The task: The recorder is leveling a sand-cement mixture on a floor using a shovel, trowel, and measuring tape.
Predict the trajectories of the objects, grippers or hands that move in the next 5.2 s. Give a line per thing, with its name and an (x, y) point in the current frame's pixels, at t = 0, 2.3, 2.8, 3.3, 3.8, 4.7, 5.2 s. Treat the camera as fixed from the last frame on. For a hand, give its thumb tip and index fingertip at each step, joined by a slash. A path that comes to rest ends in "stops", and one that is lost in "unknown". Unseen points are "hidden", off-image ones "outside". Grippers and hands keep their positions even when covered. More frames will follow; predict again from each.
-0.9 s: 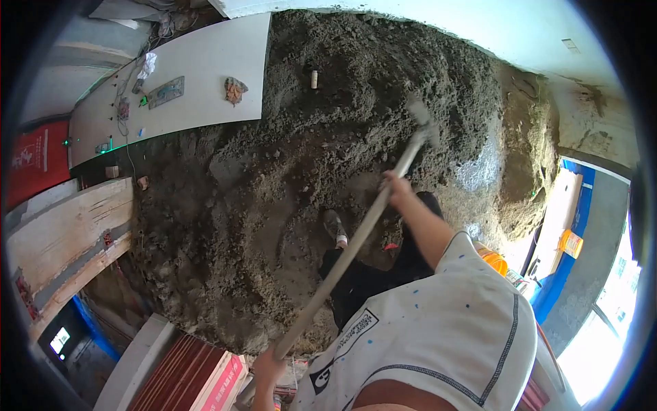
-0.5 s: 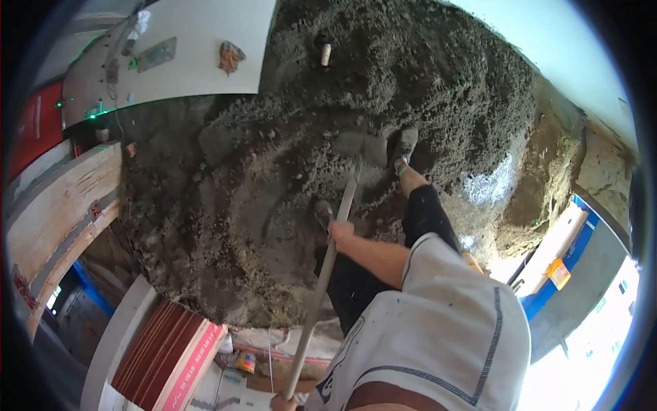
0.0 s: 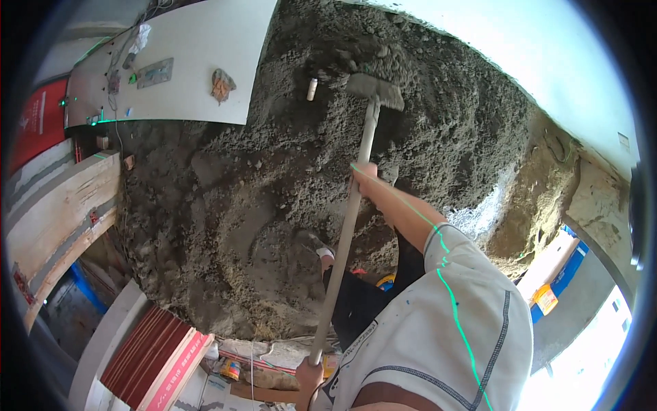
long-handled shovel: (352, 211) (367, 241) (325, 283) (402, 205) (367, 148) (506, 167) (491, 224)
right hand: (350, 167)/(352, 170) (369, 224)/(369, 226) (324, 264)/(326, 268) (406, 158)/(407, 162) (371, 101)/(372, 106) (513, 134)/(511, 136) (506, 180)/(504, 181)

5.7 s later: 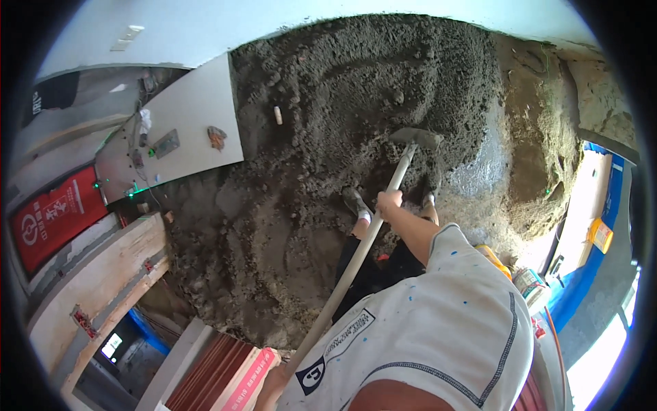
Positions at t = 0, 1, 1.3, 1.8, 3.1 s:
long-handled shovel: (364, 247) (368, 237) (268, 250) (303, 199) (275, 381)
left hand: (291, 382)/(290, 379) outside (168, 408)/(156, 395) (115, 371)/(108, 356) outside
right hand: (382, 196)/(390, 195) (403, 99)/(405, 102) (361, 114)/(364, 119) (359, 142)/(358, 146) (384, 288)/(379, 286)

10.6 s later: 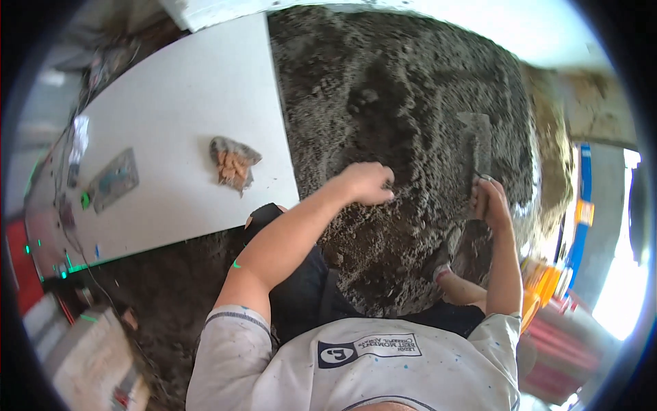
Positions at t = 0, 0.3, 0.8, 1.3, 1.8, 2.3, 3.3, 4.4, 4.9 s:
notched trowel with wooden handle: (478, 164) (467, 244) (515, 305) (377, 405) outside outside (495, 378) (547, 391) (556, 371)
long metal straightedge: hidden hidden hidden outside outside outside outside (571, 398) (584, 349)
left hand: (389, 196)/(386, 181) (313, 133)/(301, 127) (282, 162)/(273, 151) (388, 170)/(385, 163) (457, 311)/(457, 306) (509, 326)/(512, 320) (520, 401)/(517, 397) (553, 399)/(549, 404) (560, 370)/(559, 373)
right hand: (482, 180)/(476, 182) (470, 247)/(469, 254) (507, 320)/(505, 323) (379, 410)/(373, 407) outside outside (491, 398)/(491, 395) (549, 405)/(551, 401) (523, 351)/(520, 351)

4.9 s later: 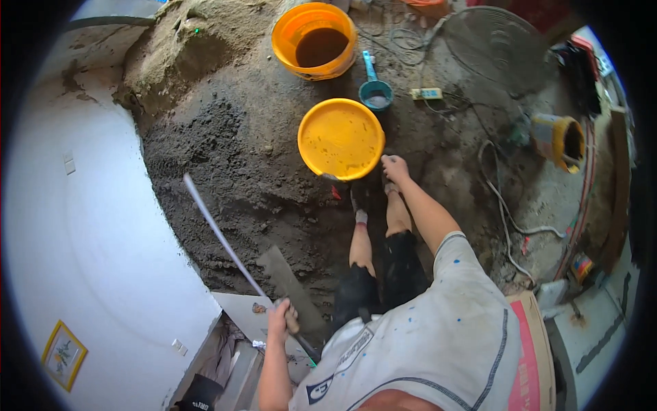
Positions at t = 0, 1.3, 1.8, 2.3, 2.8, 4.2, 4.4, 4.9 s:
notched trowel with wooden handle: (292, 300) (316, 177) (305, 174) (321, 188) (460, 325) (634, 206) (627, 194) (618, 175)
long metal straightedge: (238, 262) (254, 199) (250, 182) (280, 223) (453, 389) hidden (633, 192) (624, 168)
yellow bucket with lid: (341, 140) (342, 141) (339, 137) (335, 134) (412, 235) (607, 177) (601, 169) (592, 157)
open yellow bucket of water: (314, 41) (314, 41) (313, 39) (289, 44) (298, 133) (576, 285) (583, 272) (582, 246)
left hand: (287, 302)/(288, 307) (306, 180)/(314, 174) (315, 170)/(316, 165) (325, 166)/(332, 163) (460, 313)/(462, 297) (633, 205)/(634, 206) (627, 193)/(627, 193) (617, 175)/(618, 176)
right hand: (382, 157)/(383, 162) (360, 159)/(354, 152) (337, 77)/(323, 67) (292, 43)/(295, 39) (261, 214)/(273, 204) (585, 309)/(584, 310) (593, 295)/(592, 295) (594, 260)/(594, 260)

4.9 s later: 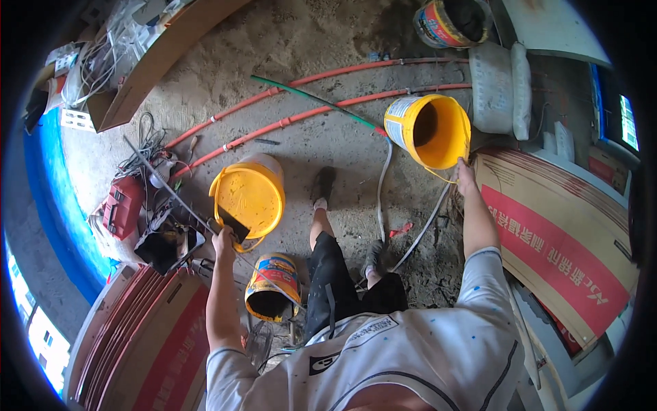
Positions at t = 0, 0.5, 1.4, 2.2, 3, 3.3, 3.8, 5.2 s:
notched trowel with wooden handle: (228, 226) (192, 251) outside hidden outside (390, 410) outside outside
long metal straightedge: (190, 211) (192, 251) outside (391, 404) (415, 400) (411, 401) outside outside
left hand: (231, 227)/(233, 231) (194, 255)/(194, 256) (416, 410)/(422, 405) (402, 399)/(403, 397) (414, 407)/(413, 405) (419, 403)/(421, 402) outside outside
right hand: (462, 154)/(460, 161) (487, 230)/(487, 233) outside/(411, 409) outside outside (393, 409)/(393, 409) outside (267, 410)/(267, 408)

